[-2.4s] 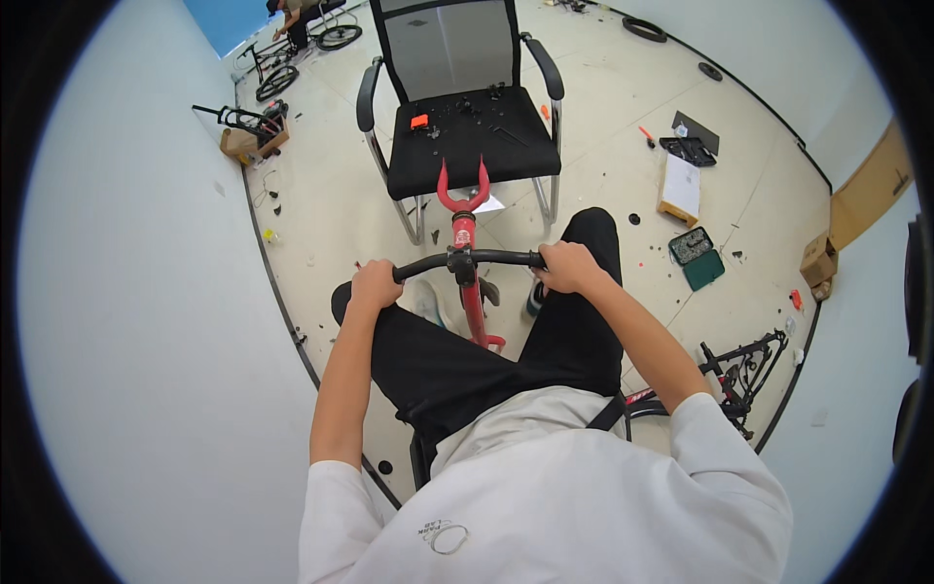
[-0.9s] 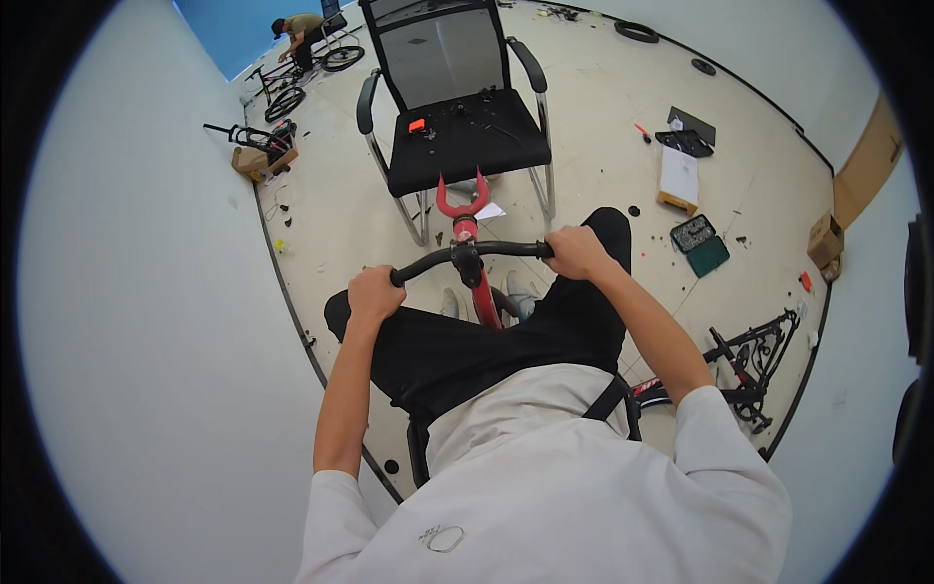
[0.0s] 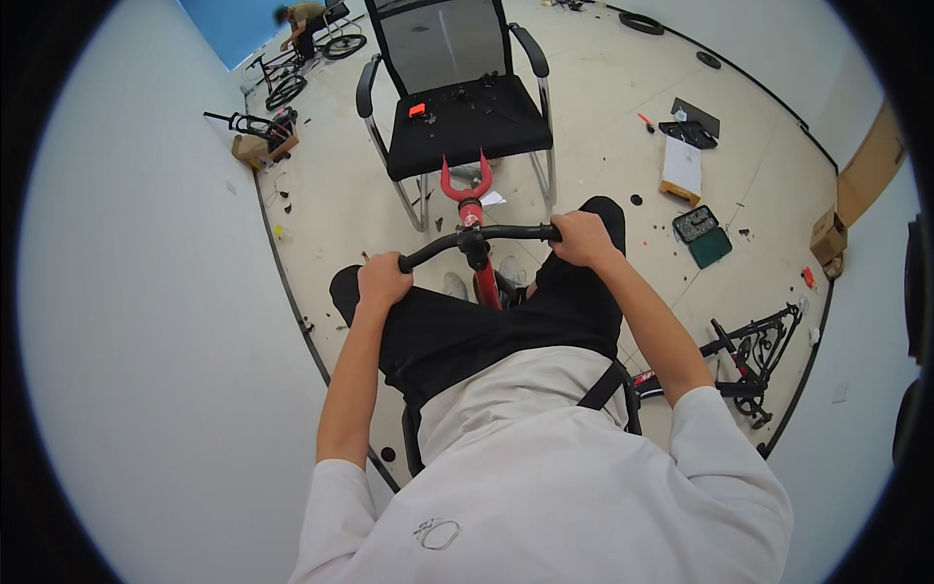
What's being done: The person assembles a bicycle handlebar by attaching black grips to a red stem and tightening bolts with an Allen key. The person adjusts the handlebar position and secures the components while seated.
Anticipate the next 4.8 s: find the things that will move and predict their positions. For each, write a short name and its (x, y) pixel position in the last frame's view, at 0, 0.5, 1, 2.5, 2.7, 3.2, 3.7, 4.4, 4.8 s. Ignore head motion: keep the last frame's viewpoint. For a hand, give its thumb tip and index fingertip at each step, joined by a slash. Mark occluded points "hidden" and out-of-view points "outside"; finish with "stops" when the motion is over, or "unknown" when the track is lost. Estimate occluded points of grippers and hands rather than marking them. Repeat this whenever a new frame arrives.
red bicycle frame with fork and black handlebar: (471, 226) (470, 219) (469, 218) (464, 219) (462, 219) (461, 220) (469, 217) (465, 208) (455, 178)
left hand: (406, 268)/(398, 268) (437, 263)/(415, 233) (473, 258)/(464, 215) (379, 270)/(376, 265) (375, 266)/(369, 259) (452, 243)/(442, 217) (459, 251)/(458, 223) (476, 253)/(464, 218) (467, 222)/(450, 190)
right hand: (554, 240)/(559, 231) (552, 233)/(554, 208) (543, 240)/(544, 205) (566, 220)/(562, 202) (566, 231)/(566, 207) (514, 237)/(509, 202) (483, 234)/(490, 224) (490, 225)/(499, 219) (478, 194)/(487, 190)

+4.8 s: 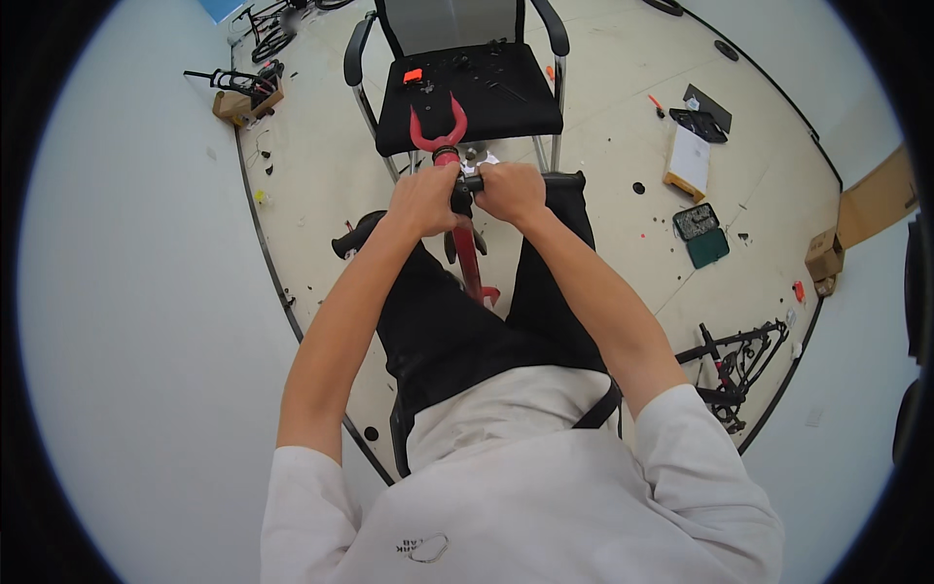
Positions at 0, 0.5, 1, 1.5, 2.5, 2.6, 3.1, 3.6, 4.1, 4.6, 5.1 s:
red bicycle frame with fork and black handlebar: (454, 171) (457, 138) (457, 146) (448, 129) (447, 131) (447, 131) (451, 133) stops
left hand: (464, 223)/(448, 186) (468, 190)/(459, 151) (468, 189)/(461, 158) (462, 172)/(451, 138) (459, 186)/(448, 179) (466, 172)/(448, 158) (484, 169)/(463, 142) (475, 164)/(461, 152) stops
right hand: (478, 189)/(488, 186) (485, 158)/(493, 157) (491, 167)/(496, 163) (499, 113)/(507, 110) (495, 121)/(505, 136) (489, 133)/(501, 145) (487, 138)/(495, 142) (487, 140)/(485, 141) (485, 140)/(490, 141) (478, 141)/(503, 148) (474, 135)/(500, 141)

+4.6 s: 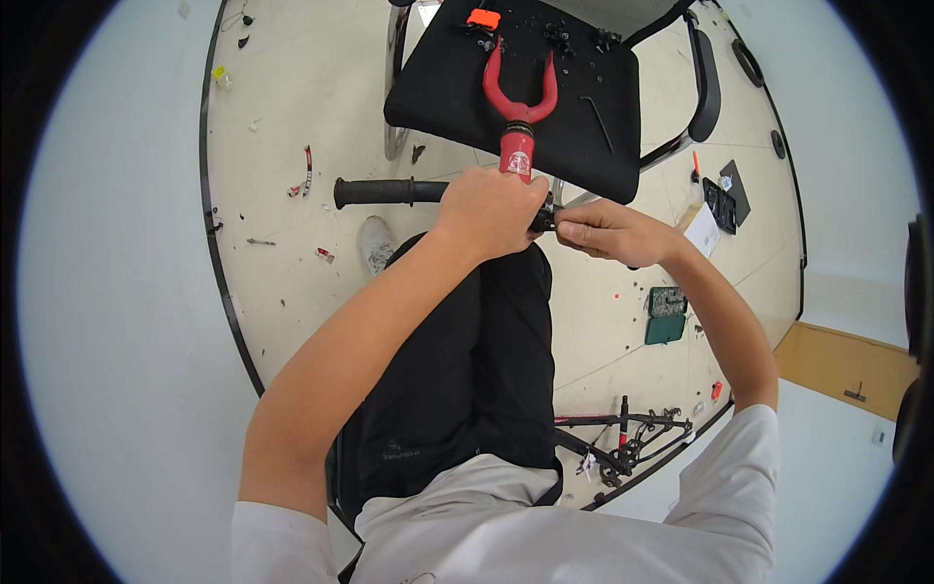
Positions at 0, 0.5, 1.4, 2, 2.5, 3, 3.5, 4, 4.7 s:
L-shaped Allen key: hidden hidden (523, 271) (569, 225) (572, 247) (575, 265) (577, 293) (564, 299) (555, 206)
right hand: (557, 226)/(581, 248) (559, 218)/(583, 239) (526, 283)/(541, 287) (613, 134)/(619, 186) (583, 224)/(598, 229) (569, 277)/(580, 283) (564, 303)/(579, 298) (569, 303)/(570, 300) (567, 207)/(576, 203)

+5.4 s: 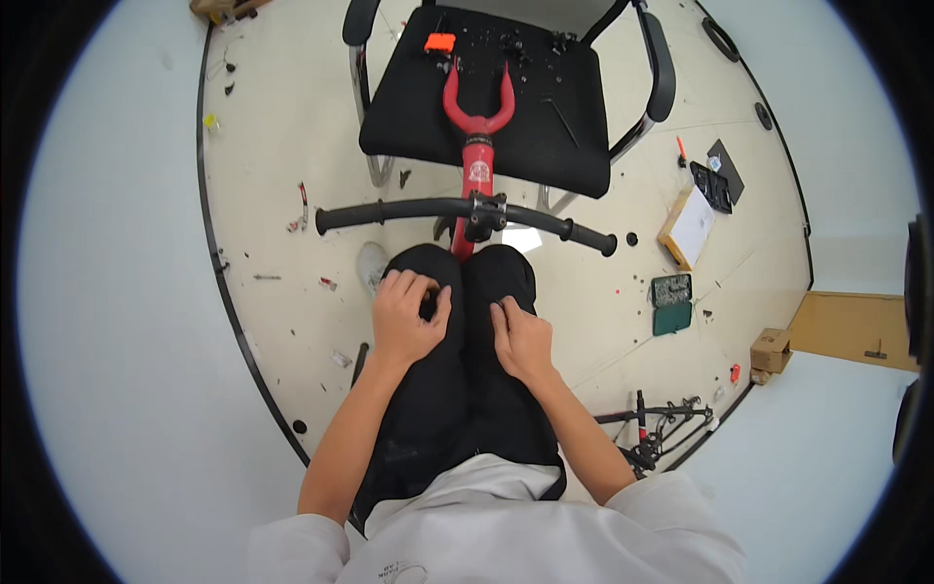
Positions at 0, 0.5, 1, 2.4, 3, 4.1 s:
left hand: (443, 287)/(434, 291) (505, 245)/(480, 175) (494, 230)/(473, 197) stops
right hand: (492, 306)/(501, 311) (501, 304)/(508, 310) (525, 274)/(526, 269) (537, 213)/(515, 211) (535, 209)/(518, 210) (514, 223)/(526, 222)

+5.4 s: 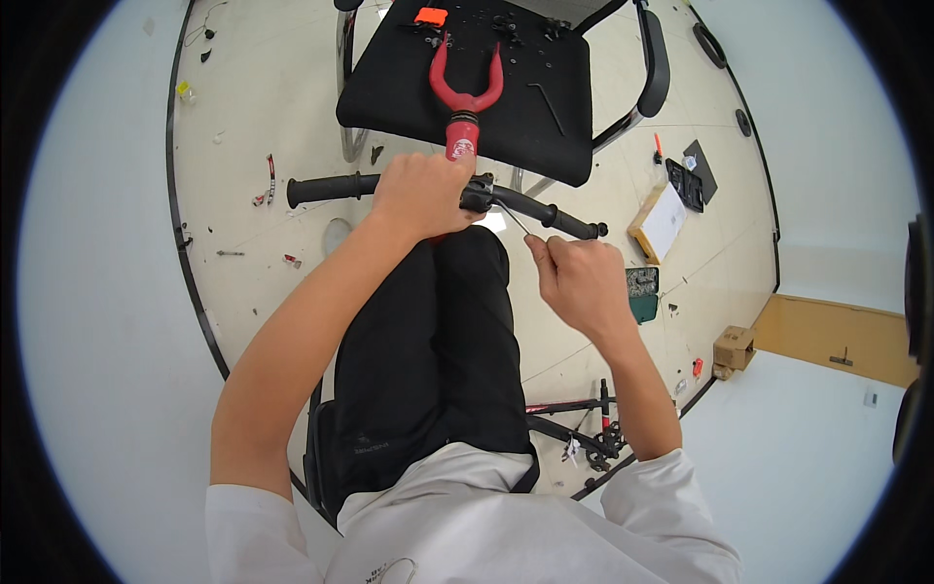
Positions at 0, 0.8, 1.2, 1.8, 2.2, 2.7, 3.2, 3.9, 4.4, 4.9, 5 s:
L-shaped Allen key: (517, 222) (512, 254) (498, 252) (451, 227) (457, 212) (462, 217) (474, 221) (532, 214) (509, 174) (506, 156) (503, 161)
left hand: (475, 215)/(454, 174) (475, 213)/(456, 176) (469, 212)/(450, 178) (459, 201)/(449, 176) (456, 190)/(449, 171) (472, 221)/(446, 174) (469, 213)/(448, 180) (470, 207)/(445, 181) (474, 208)/(448, 184) stops
right hand: (531, 240)/(558, 269) (529, 301)/(523, 283) (500, 298)/(515, 274) (413, 248)/(440, 235) (399, 228)/(413, 206) (394, 237)/(419, 241) (409, 257)/(427, 247) (568, 235)/(571, 224) (537, 146)/(542, 134) (516, 114)/(521, 135) (496, 120)/(515, 133)

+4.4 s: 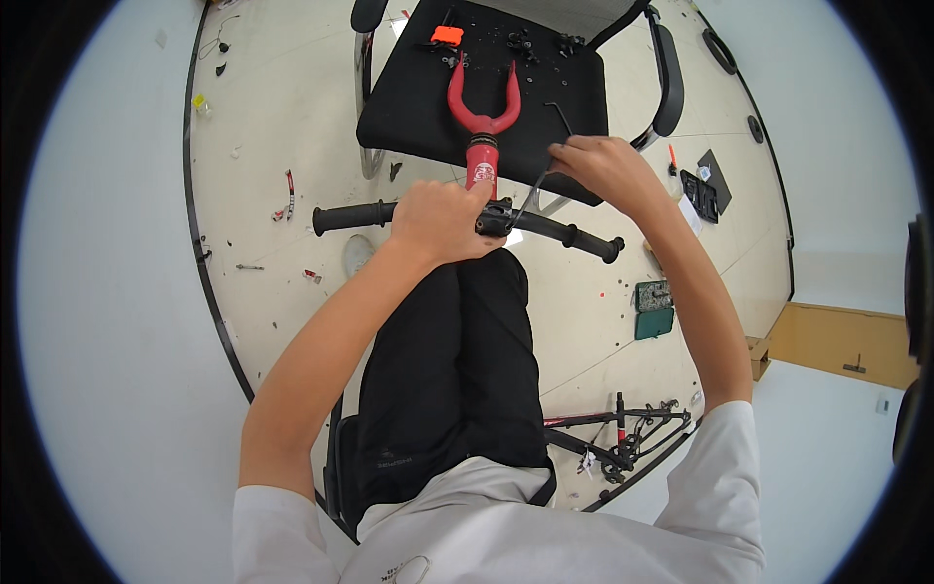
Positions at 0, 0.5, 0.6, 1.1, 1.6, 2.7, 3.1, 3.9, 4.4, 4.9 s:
red bicycle frame with fork and black handlebar: (482, 175) (484, 174) (483, 175) (479, 144) (483, 145) (480, 184) stops
L-shaped Allen key: (528, 197) (525, 180) (522, 185) (440, 166) (449, 168) (538, 229) (517, 223) (482, 215) stops
left hand: (495, 231)/(469, 207) (498, 236)/(476, 203) (496, 237)/(476, 202) (491, 225)/(467, 212) (469, 234)/(437, 208) (413, 216)/(420, 204) (413, 217)/(418, 207) (419, 216)/(415, 212) stops
right hand: (555, 170)/(560, 158) (535, 139)/(540, 158) (515, 144)/(534, 156) (452, 180)/(452, 176) (460, 172)/(460, 170) (569, 241)/(568, 239) (519, 234)/(519, 222) (492, 226)/(491, 214) (493, 227)/(490, 217) (495, 224)/(497, 207)

